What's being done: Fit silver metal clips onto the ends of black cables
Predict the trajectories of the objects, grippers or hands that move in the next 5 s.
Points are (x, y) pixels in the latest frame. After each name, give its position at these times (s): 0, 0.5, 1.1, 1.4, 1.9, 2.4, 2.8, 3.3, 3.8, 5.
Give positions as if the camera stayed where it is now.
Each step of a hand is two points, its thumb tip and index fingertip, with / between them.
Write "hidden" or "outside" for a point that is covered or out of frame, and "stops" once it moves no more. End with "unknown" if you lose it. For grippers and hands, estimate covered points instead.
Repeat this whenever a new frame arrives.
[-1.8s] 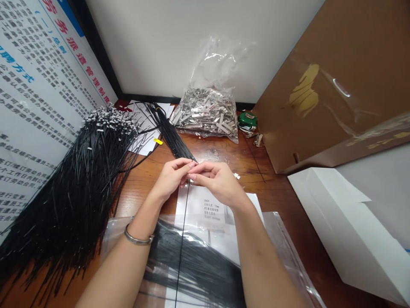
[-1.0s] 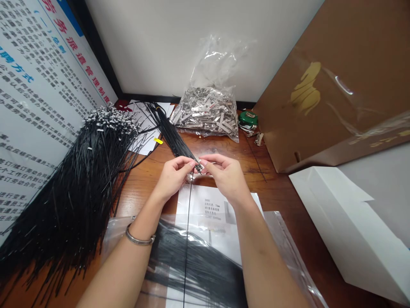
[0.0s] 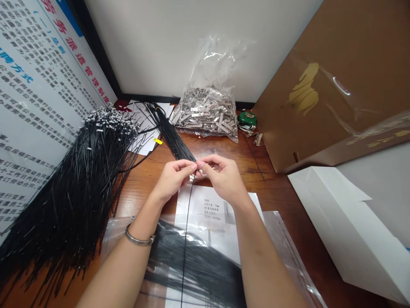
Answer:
thin black cable: (186, 240) (173, 235) (165, 233) (167, 233) (171, 231) (167, 229) (165, 228) (160, 227) (159, 227) (163, 229)
right hand: (198, 163)/(197, 166) (199, 160)/(197, 162) (199, 161)/(198, 163) (200, 159)/(200, 163) (206, 155)/(204, 157) (204, 157)/(203, 158) (201, 160)/(201, 162) (199, 162)/(199, 165) (197, 163)/(197, 166) (200, 161)/(199, 160)

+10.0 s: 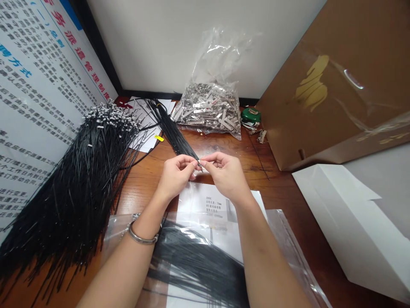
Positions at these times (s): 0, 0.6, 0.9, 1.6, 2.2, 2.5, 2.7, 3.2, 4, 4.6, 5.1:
thin black cable: (163, 224) (162, 224) (163, 223) (162, 224) (181, 224) (186, 225) (179, 220) hidden hidden hidden hidden
small silver metal clip: (199, 161) (197, 160) (196, 157) (198, 156) (217, 140) (221, 134) (244, 135) hidden hidden hidden hidden
left hand: (201, 162)/(198, 166) (199, 162)/(196, 165) (201, 157)/(196, 162) (200, 159)/(197, 163) (208, 167)/(205, 170) (206, 164)/(202, 161) (208, 179)/(213, 166) (112, 137)/(129, 132) (170, 148)/(175, 151) (189, 162)/(193, 157) (190, 161)/(194, 158)
right hand: (201, 162)/(200, 162) (201, 162)/(199, 163) (201, 160)/(198, 160) (202, 159)/(197, 161) (215, 147)/(217, 145) (208, 151)/(209, 158) (227, 141)/(225, 151) (206, 164)/(203, 165) (204, 169)/(200, 171) (200, 162)/(200, 165) (199, 164)/(198, 166)

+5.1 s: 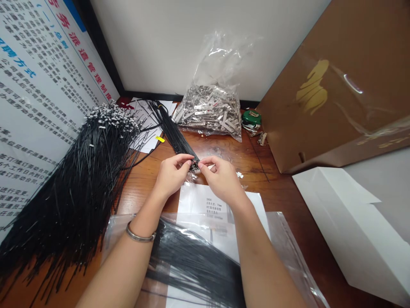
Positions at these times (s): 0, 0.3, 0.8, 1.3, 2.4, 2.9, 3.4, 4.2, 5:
thin black cable: hidden hidden hidden (174, 140) (197, 159) (216, 158) (210, 177) (176, 225) (183, 233)
left hand: (190, 162)/(195, 159) (190, 161)/(194, 161) (190, 158)/(194, 163) (187, 154)/(193, 161) (186, 154)/(194, 160) (177, 143)/(186, 139) (205, 188)/(208, 206) (206, 171)/(208, 184) (205, 165)/(202, 172)
right hand: (200, 165)/(199, 167) (201, 165)/(198, 169) (198, 170)/(197, 174) (191, 178)/(191, 184) (222, 182)/(221, 184) (284, 159)/(239, 166) (273, 181)/(268, 176) (209, 155)/(211, 154) (201, 160)/(201, 164)

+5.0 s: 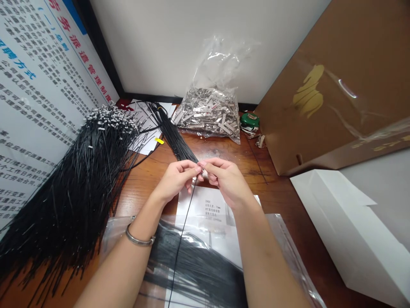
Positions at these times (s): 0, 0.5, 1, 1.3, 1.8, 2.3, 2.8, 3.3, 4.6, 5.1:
thin black cable: (181, 235) (168, 228) (159, 223) (160, 222) (160, 223) (166, 222) stops
left hand: (204, 167)/(201, 174) (202, 165)/(200, 166) (194, 159)/(191, 163) (192, 161)/(189, 164) (194, 162)/(192, 165) (202, 163)/(198, 165) stops
right hand: (200, 162)/(200, 166) (241, 150)/(237, 152) (236, 175)/(234, 172) (238, 177)/(232, 176) (240, 175)/(235, 168) (200, 160)/(202, 162) (198, 161)/(199, 161) (198, 162)/(199, 162) (200, 160)/(200, 162) (199, 163)/(198, 165)

